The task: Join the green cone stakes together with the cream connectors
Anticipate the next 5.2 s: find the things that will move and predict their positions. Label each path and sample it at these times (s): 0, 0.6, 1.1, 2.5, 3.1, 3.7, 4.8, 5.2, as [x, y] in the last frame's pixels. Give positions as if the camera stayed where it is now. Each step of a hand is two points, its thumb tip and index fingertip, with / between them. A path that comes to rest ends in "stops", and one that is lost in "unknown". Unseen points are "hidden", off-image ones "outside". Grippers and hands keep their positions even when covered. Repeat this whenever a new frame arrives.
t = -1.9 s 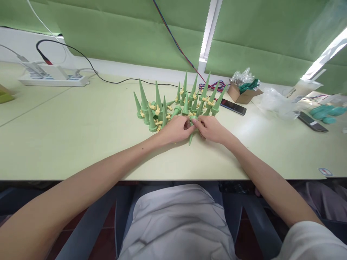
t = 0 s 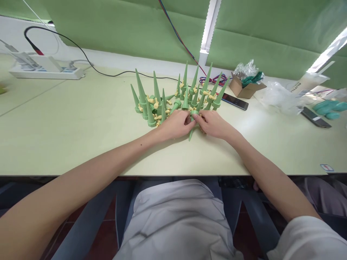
green cone stake: [193, 123] [192, 121] [192, 116] [195, 113] [195, 108] [193, 110] [198, 105] [200, 112]
left hand: [196, 121]/[188, 127] [196, 120]/[187, 125] [196, 116]/[190, 120] [198, 114]/[190, 119] [192, 98]/[192, 122] [200, 110]/[190, 117] [196, 104]/[190, 114] [199, 107]/[193, 125]
right hand: [193, 115]/[201, 124] [194, 113]/[201, 123] [193, 107]/[203, 121] [199, 98]/[204, 118] [203, 100]/[204, 115] [198, 103]/[202, 120] [207, 94]/[208, 112] [203, 99]/[205, 115]

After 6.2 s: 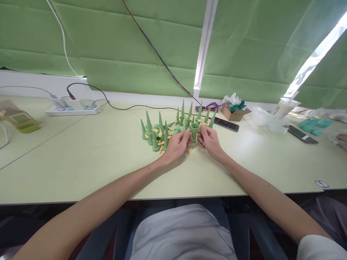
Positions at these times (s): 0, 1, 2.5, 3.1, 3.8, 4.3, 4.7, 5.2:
green cone stake: [195, 132] [191, 137] [192, 139] [191, 138] [191, 138] [189, 139] stops
left hand: [193, 130]/[192, 143] [195, 134]/[191, 145] [198, 136]/[190, 143] [199, 137]/[189, 143] [197, 135]/[190, 142] [192, 131]/[192, 141] [192, 133]/[188, 145] [193, 135]/[188, 146]
right hand: [202, 124]/[202, 137] [194, 129]/[199, 140] [194, 133]/[202, 144] [193, 133]/[200, 143] [193, 131]/[200, 143] [188, 137]/[200, 144] [187, 140]/[200, 146] [186, 142]/[199, 148]

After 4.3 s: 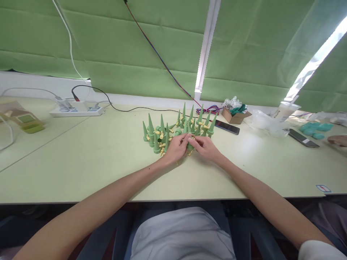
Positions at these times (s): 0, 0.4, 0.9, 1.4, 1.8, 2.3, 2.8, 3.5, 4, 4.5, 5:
left hand: [193, 133]/[193, 144] [193, 135]/[190, 147] [194, 137]/[189, 148] [196, 135]/[192, 148] [196, 136]/[190, 147] [196, 137]/[187, 148] [195, 137]/[186, 147] [189, 129]/[180, 138] [191, 131]/[185, 140] [191, 130]/[187, 140] [193, 130]/[183, 141]
right hand: [189, 139]/[200, 147] [188, 142]/[201, 149] [187, 144]/[200, 150] [186, 144]/[200, 150] [186, 144]/[201, 150] [186, 144]/[200, 150] [186, 144]/[200, 149] [190, 142]/[195, 148] [185, 156]/[191, 158] stops

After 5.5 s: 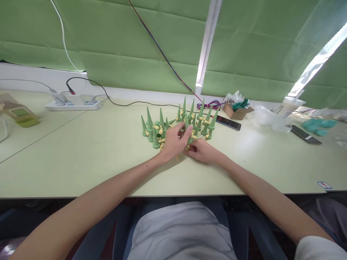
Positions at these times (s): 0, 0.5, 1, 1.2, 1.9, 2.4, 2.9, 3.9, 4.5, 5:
small cream plug: hidden hidden hidden hidden [192, 147] [192, 143] [193, 141] [194, 141] [196, 139] [195, 138]
left hand: [194, 126]/[182, 136] [195, 126]/[184, 136] [196, 129]/[186, 137] [196, 130]/[187, 137] [192, 128]/[185, 136] [191, 129]/[185, 137] [191, 132]/[185, 139] [187, 135]/[187, 138] [188, 136]/[188, 139] [191, 136]/[188, 140]
right hand: [186, 152]/[190, 154] [186, 152]/[191, 154] [187, 151]/[192, 153] [188, 151]/[193, 153] [187, 151]/[193, 151] [192, 146]/[194, 145] [193, 144]/[195, 143] [196, 143]/[195, 141] [196, 140]/[196, 138] [196, 140]/[194, 138]

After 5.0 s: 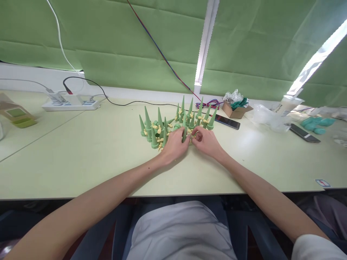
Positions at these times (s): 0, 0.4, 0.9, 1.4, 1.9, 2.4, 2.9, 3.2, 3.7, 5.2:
green cone stake: [184, 135] [185, 135] [187, 136] [187, 137] [188, 137] [189, 138] stops
left hand: [189, 135]/[187, 140] [190, 136]/[187, 140] [190, 138]/[189, 140] [190, 139]/[189, 142] [191, 138]/[189, 142] [192, 139]/[193, 143] stops
right hand: [194, 140]/[193, 137] [194, 139]/[192, 137] [195, 140]/[192, 141] [195, 139]/[191, 141] [195, 139]/[191, 142] [197, 141]/[192, 144] stops

